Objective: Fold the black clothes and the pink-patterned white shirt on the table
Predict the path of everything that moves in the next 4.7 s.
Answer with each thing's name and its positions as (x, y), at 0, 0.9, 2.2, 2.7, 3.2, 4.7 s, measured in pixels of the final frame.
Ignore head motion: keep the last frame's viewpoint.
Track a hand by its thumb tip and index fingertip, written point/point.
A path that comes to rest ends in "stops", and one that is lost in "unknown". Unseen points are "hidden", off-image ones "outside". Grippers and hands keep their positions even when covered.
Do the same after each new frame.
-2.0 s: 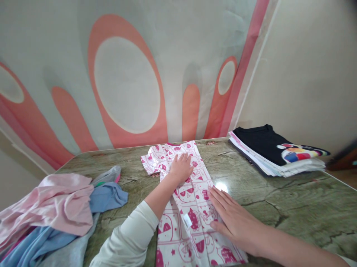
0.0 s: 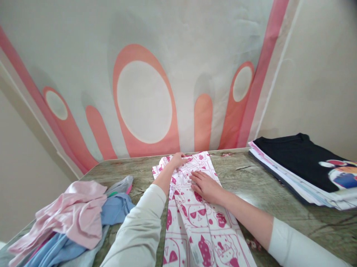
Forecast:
left hand: (187, 161)/(185, 159) (198, 165)/(199, 160) (194, 169)/(189, 160) (195, 170)/(189, 161) (195, 171)/(188, 161) (163, 164)/(160, 166)
right hand: (193, 186)/(190, 177) (192, 186)/(189, 178) (198, 166)/(195, 164) (194, 158)/(199, 152) (199, 164)/(199, 157) (190, 176)/(188, 170)

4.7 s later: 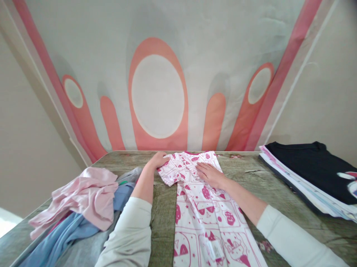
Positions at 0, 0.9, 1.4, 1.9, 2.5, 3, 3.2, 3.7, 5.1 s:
left hand: (171, 158)/(168, 160) (174, 157)/(178, 154) (181, 160)/(182, 154) (186, 162)/(185, 155) (186, 163)/(185, 155) (188, 160)/(187, 155) (195, 164)/(195, 160) (200, 169)/(197, 160) (200, 174)/(200, 176)
right hand: (198, 173)/(195, 167) (206, 160)/(201, 163) (205, 159)/(208, 163) unknown

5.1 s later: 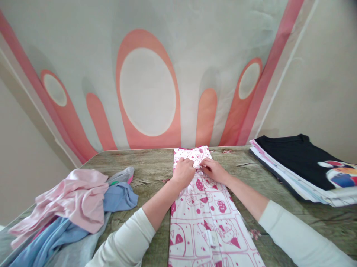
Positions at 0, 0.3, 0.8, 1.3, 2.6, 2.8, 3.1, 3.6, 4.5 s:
left hand: (193, 170)/(193, 172) (193, 171)/(192, 173) (194, 172)/(193, 172) (193, 172)/(192, 173) (185, 168)/(188, 160) (186, 170)/(187, 163) stops
right hand: (204, 168)/(200, 168) (205, 168)/(201, 169) (205, 169)/(201, 168) (207, 171)/(202, 170) (202, 153)/(201, 149) (191, 163)/(189, 158) (196, 166)/(194, 163) (191, 176)/(190, 178) (195, 177)/(194, 179)

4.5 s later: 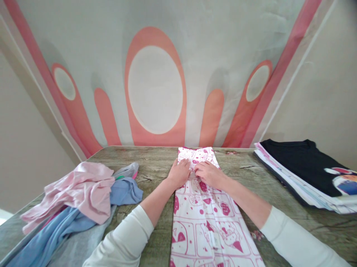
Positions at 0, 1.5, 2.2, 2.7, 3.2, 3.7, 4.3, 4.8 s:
pink-patterned white shirt: (205, 202) (206, 205) (206, 203) (207, 201) (206, 197) (207, 191) stops
left hand: (191, 171)/(192, 164) (195, 181)/(196, 169) (191, 178)/(195, 170) (196, 180)/(196, 169) (198, 178)/(197, 167) unknown
right hand: (199, 176)/(198, 178) (205, 188)/(199, 193) (205, 183)/(201, 185) (201, 186)/(203, 188) (207, 197)/(202, 198) (207, 192)/(206, 194) (207, 194)/(207, 196) (216, 197)/(206, 201)

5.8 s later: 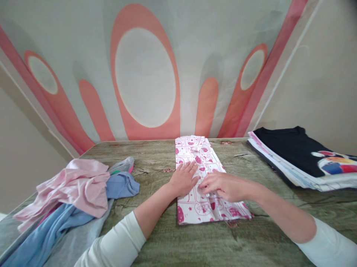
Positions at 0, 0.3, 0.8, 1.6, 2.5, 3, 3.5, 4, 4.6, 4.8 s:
pink-patterned white shirt: (202, 180) (202, 180) (202, 181) (212, 191) (214, 191) (211, 186) (212, 185) (209, 177) stops
left hand: (199, 178)/(199, 166) (200, 178)/(199, 166) (198, 178)/(200, 167) (219, 209)/(212, 182) (213, 205)/(215, 197) (202, 176)/(195, 163) (194, 164)/(193, 161) (183, 147)/(184, 142) (188, 140)/(184, 140) (189, 140)/(188, 138)
right hand: (218, 190)/(204, 199) (222, 202)/(208, 213) (206, 180)/(196, 175) (203, 182)/(195, 171) (207, 175)/(200, 163) (192, 157)/(188, 151) (196, 154)/(194, 146) (198, 159)/(194, 151) stops

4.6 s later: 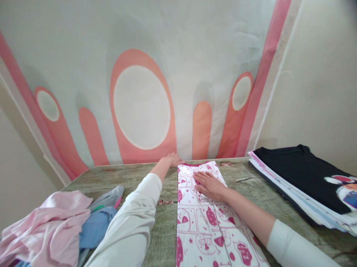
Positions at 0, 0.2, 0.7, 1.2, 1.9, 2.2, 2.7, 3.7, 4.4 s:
pink-patterned white shirt: (211, 214) (212, 215) (211, 220) (217, 237) (221, 259) (221, 265) outside (201, 214) (198, 215)
left hand: (185, 164)/(181, 164) (187, 164)/(186, 162) (194, 178)/(191, 167) (199, 204)/(198, 188) (198, 262)/(198, 228) (198, 266)/(203, 235) outside (194, 263)/(202, 238) outside
right hand: (196, 188)/(192, 177) (196, 187)/(193, 177) (206, 179)/(208, 169) (214, 187)/(211, 177) (232, 244)/(221, 211) outside/(225, 251) outside (213, 247)/(213, 215) outside/(205, 250)

